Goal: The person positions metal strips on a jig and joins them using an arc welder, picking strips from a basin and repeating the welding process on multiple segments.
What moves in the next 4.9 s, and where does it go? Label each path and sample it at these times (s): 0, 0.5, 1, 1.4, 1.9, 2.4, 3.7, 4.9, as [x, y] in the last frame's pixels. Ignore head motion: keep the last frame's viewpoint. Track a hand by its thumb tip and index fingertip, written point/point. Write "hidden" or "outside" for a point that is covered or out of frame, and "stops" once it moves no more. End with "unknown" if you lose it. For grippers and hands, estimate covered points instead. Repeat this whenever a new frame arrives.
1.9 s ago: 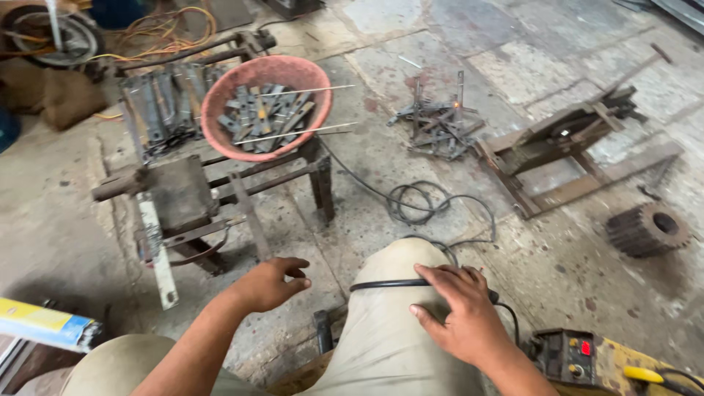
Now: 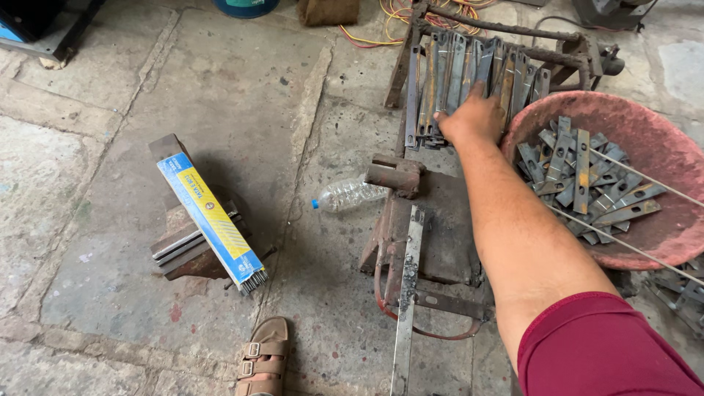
long slotted steel strip: [482, 77] [476, 75] [483, 173] [490, 276] [424, 313] [400, 294] [398, 297] [398, 306]
long slotted steel strip: hidden hidden hidden [512, 309] outside outside [575, 378] [518, 345]
right hand: [435, 116]/[482, 81] [445, 116]/[475, 84] [492, 97]/[533, 63] [514, 330]/[530, 287] outside/[560, 373] outside [529, 352]/[534, 332] [485, 337]/[503, 316]

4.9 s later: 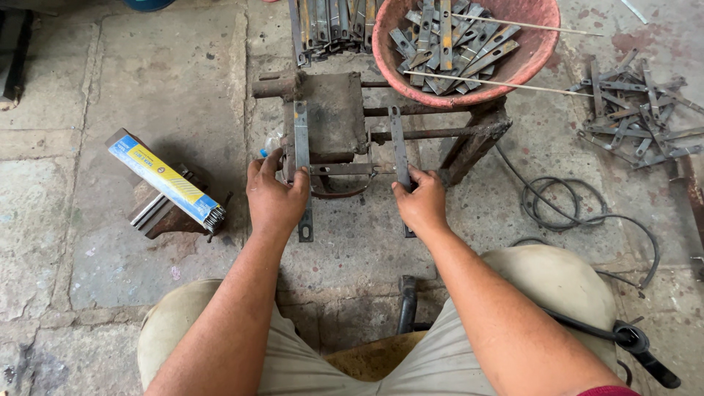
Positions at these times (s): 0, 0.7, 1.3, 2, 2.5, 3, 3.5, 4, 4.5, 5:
short rusty slotted steel strip: [445, 35] [445, 35] [445, 35] [456, 18] [329, 132] [319, 121] [348, 168] [350, 174] [349, 173] [360, 174]
left hand: [300, 170]/[277, 151] [296, 166]/[274, 145] [301, 144]/[282, 121] [319, 145]/[308, 129] [334, 148]/[346, 151] [320, 132]/[324, 126] [339, 178]/[351, 161] [343, 183]/[354, 168] [343, 183]/[354, 167] [288, 138]/[268, 96]
right hand: [394, 185]/[408, 167] [412, 160]/[427, 146] [458, 69]/[467, 62] [468, 19]/outside [374, 190]/[370, 172] [351, 208]/[350, 191] [489, 106]/[515, 86] [479, 103]/[501, 83] [470, 104]/[492, 83] [413, 146]/[422, 106]

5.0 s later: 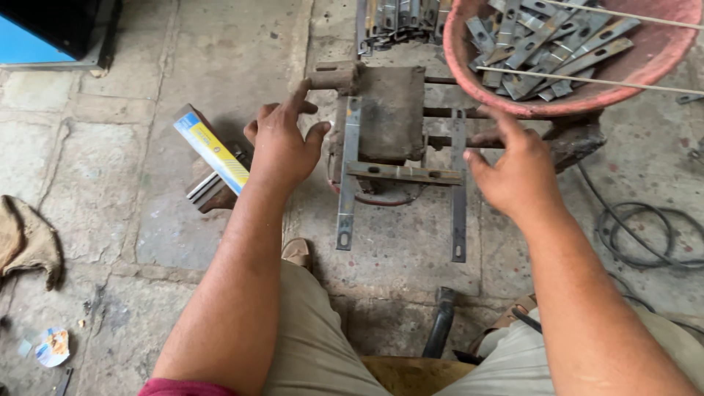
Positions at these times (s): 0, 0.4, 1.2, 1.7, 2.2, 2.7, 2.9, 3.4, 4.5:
short rusty slotted steel strip: [404, 174] [395, 167] [396, 167] [395, 163] [394, 162] [397, 162] [400, 163] stops
black electrode holder with cable: outside outside outside outside outside outside [532, 207] [495, 215] [487, 219]
left hand: [329, 127]/[313, 80] [364, 177]/[380, 122] [357, 174]/[379, 120] [394, 196]/[399, 164] [401, 185]/[400, 163] [394, 190]/[400, 165] [393, 192]/[398, 165] [392, 197]/[399, 165] [398, 194]/[406, 164]
right hand: [469, 149]/[487, 103] [431, 185]/[423, 125] [435, 186]/[421, 134] [652, 200]/[701, 150] outside outside [528, 183]/[524, 188] [473, 217]/[483, 205] [462, 223]/[480, 204]

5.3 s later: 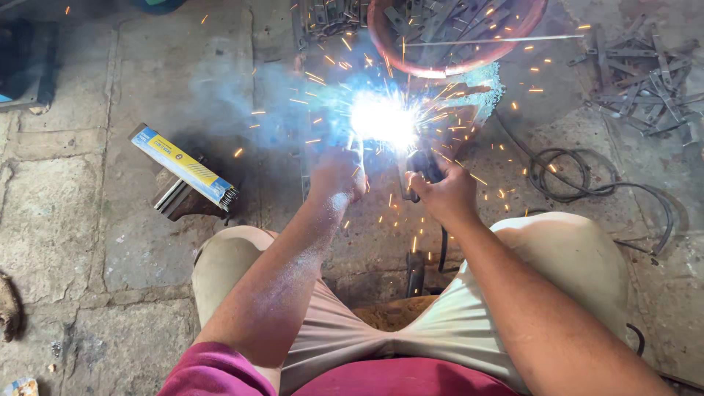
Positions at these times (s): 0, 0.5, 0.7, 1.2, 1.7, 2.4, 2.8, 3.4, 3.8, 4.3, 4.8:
short rusty slotted steel strip: [354, 135] [354, 136] [353, 133] [351, 131] [351, 123] [352, 124] [351, 125] [353, 125] [351, 121] [349, 131] [349, 131]
black electrode holder with cable: [425, 165] [455, 142] [468, 120] [308, 169] [305, 153] [310, 158] [314, 163] [319, 159] [375, 89] [508, 75] [570, 131]
thin welding rod: [492, 41] [492, 41] [492, 41] [492, 41] [492, 41] [492, 41] [492, 41] [492, 41] [492, 41] [492, 41] [477, 47]
left hand: [361, 180]/[352, 140] [355, 179]/[355, 146] [359, 182]/[356, 138] [366, 176]/[361, 142] [370, 180]/[365, 145] [369, 181]/[367, 146] [370, 181]/[369, 146] [373, 178]/[374, 142] [374, 175]/[373, 140] [396, 174]/[377, 137] [483, 71]/[472, 55]
right hand: [409, 175]/[417, 161] [455, 131]/[449, 145] [465, 116]/[459, 116] [316, 199]/[306, 174] [314, 180]/[305, 157] [311, 172]/[307, 153] [314, 173]/[310, 152] [320, 172]/[317, 153] [376, 112]/[383, 91] [516, 63]/[498, 81] [540, 133]/[541, 129]

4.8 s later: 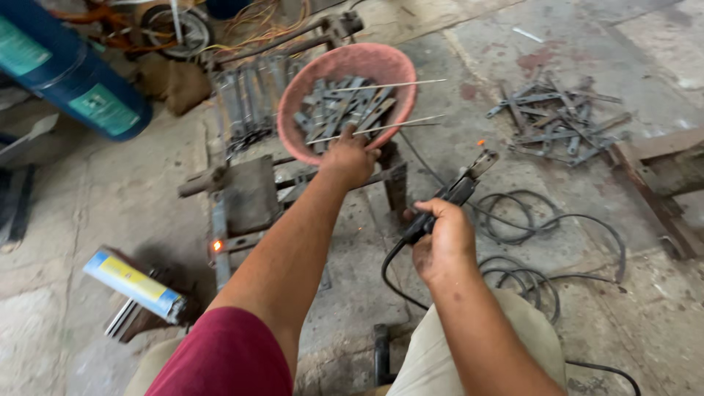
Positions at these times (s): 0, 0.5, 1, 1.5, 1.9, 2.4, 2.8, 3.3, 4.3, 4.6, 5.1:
long slotted steel strip: [219, 242] [219, 242] [219, 242] [219, 242] [219, 242] [219, 242] [219, 242] [216, 243] [212, 246] [191, 201] [179, 202]
long slotted steel strip: [296, 229] [296, 229] [296, 229] [296, 229] [296, 229] [296, 229] [296, 229] [296, 229] [299, 213] [256, 219] [239, 230]
short rusty slotted steel strip: [255, 236] [255, 236] [255, 236] [255, 236] [255, 236] [255, 236] [255, 236] [255, 236] [252, 229] [218, 207] [206, 213]
black electrode holder with cable: [449, 198] [481, 176] [402, 178] [355, 203] [351, 202] [352, 206] [357, 237] [387, 231] [434, 202] [400, 209] [331, 250]
thin welding rod: [374, 130] [363, 101] [310, 161] [237, 243] [235, 250] [240, 243] [237, 215] [289, 181] [381, 119] [353, 155] [270, 210]
left hand: [377, 152]/[367, 139] [372, 130]/[362, 107] [241, 226]/[251, 218] [223, 257]/[233, 238] [224, 258]/[235, 243] [222, 259]/[234, 243] [189, 241]/[191, 232] [199, 205]/[192, 198] [321, 251]/[303, 245] [184, 213]/[199, 219] [177, 235]/[194, 235]
right hand: [424, 204]/[426, 199] [445, 187]/[458, 180] [391, 199]/[412, 183] [354, 227]/[355, 223] [349, 229]/[352, 226] [351, 234]/[353, 229] [355, 246]/[341, 226] [370, 224]/[375, 204] [413, 186]/[425, 185] [365, 224]/[393, 197] [311, 277]/[322, 218]

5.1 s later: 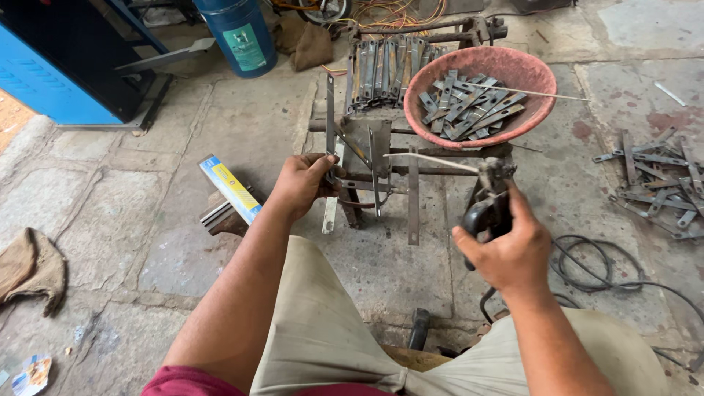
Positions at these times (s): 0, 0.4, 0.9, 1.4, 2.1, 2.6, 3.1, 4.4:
long slotted steel strip: [330, 132] [337, 125] [341, 128] [344, 123] [341, 120] [341, 120] [342, 123] [342, 130]
black electrode holder with cable: [489, 209] [466, 215] [467, 214] [470, 214] [487, 213] [467, 218] [456, 220] [459, 218]
thin welding rod: [432, 160] [413, 166] [415, 168] [419, 163] [432, 164] [419, 165] [419, 169] [417, 173]
left hand: [330, 156]/[338, 162] [339, 151]/[345, 159] [344, 148]/[349, 158] [347, 148]/[351, 157] [341, 144]/[347, 151] [340, 143]/[347, 151] [339, 142]/[343, 144] [343, 146]/[350, 151]
right hand: [459, 227]/[494, 178] [436, 236]/[469, 186] [438, 237]/[469, 186] [439, 234]/[474, 185] [456, 224]/[485, 211] [439, 238]/[469, 194] [431, 240]/[457, 198] [432, 244]/[459, 192]

